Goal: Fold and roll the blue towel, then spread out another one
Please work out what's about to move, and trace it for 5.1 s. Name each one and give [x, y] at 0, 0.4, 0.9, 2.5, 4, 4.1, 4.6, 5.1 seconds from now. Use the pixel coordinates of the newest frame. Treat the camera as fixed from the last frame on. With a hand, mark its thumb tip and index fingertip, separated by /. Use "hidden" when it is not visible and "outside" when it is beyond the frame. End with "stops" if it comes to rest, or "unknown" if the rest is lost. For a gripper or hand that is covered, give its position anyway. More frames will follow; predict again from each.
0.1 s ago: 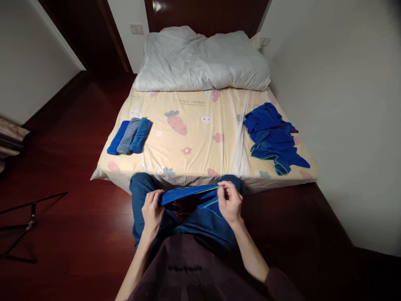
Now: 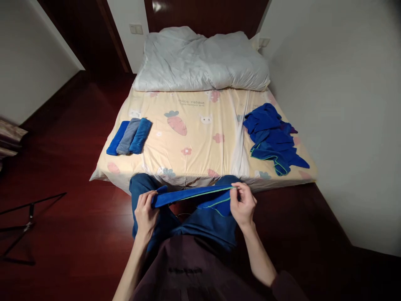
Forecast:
blue towel with green trim: [193, 196] [198, 200] [202, 198] [149, 190] [214, 109] [212, 112] [197, 142] [195, 146]
left hand: [154, 206]/[159, 194] [154, 214]/[166, 202] [160, 208]/[170, 204] [69, 178]/[84, 160] [125, 80]/[130, 87] [133, 100]/[135, 103] [154, 161]/[156, 161] [152, 169]/[152, 169]
right hand: [233, 188]/[230, 186] [242, 191]/[241, 188] [246, 188]/[245, 186] [228, 167]/[222, 166] [289, 103]/[288, 99] [282, 114]/[280, 109] [239, 164]/[238, 163] [239, 170]/[236, 169]

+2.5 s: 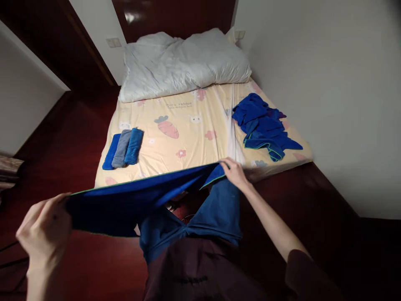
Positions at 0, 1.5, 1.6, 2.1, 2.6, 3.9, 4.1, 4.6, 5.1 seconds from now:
blue towel with green trim: [144, 199] [196, 109] [195, 113] [190, 144] [188, 147] stops
left hand: [64, 201]/[75, 181] [105, 98]/[112, 103] [116, 115]/[120, 118] [151, 169]/[153, 169] [150, 177]/[151, 177] [161, 153]/[155, 147] [161, 153]/[154, 147] [180, 152]/[179, 146] [179, 138]/[176, 132]
right hand: [221, 163]/[216, 163] [267, 91]/[266, 88] [263, 102]/[260, 98] [234, 157]/[233, 156] [235, 164]/[232, 162] [210, 146]/[213, 140] [219, 145]/[223, 140] [195, 147]/[194, 142] [186, 136]/[188, 130]

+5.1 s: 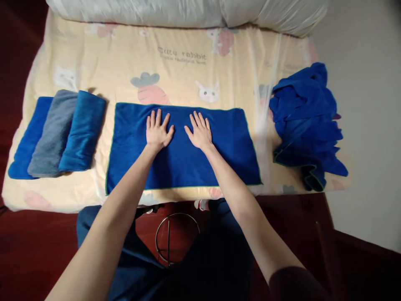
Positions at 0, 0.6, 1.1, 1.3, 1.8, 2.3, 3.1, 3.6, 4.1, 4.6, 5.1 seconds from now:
left hand: [174, 127]/[169, 114] [140, 116]/[127, 104] [140, 135]/[133, 121] [133, 161]/[125, 146] [112, 204]/[107, 187] [118, 213]/[126, 194] [111, 213]/[116, 199] [110, 212]/[114, 196] [116, 213]/[120, 195] stops
right hand: [187, 126]/[190, 114] [231, 117]/[238, 110] [234, 133]/[238, 122] [246, 144]/[251, 134] [254, 184]/[255, 172] [259, 212]/[252, 192] [243, 200]/[244, 186] [241, 198]/[242, 185] [237, 204]/[233, 190] [182, 209]/[188, 187] unknown

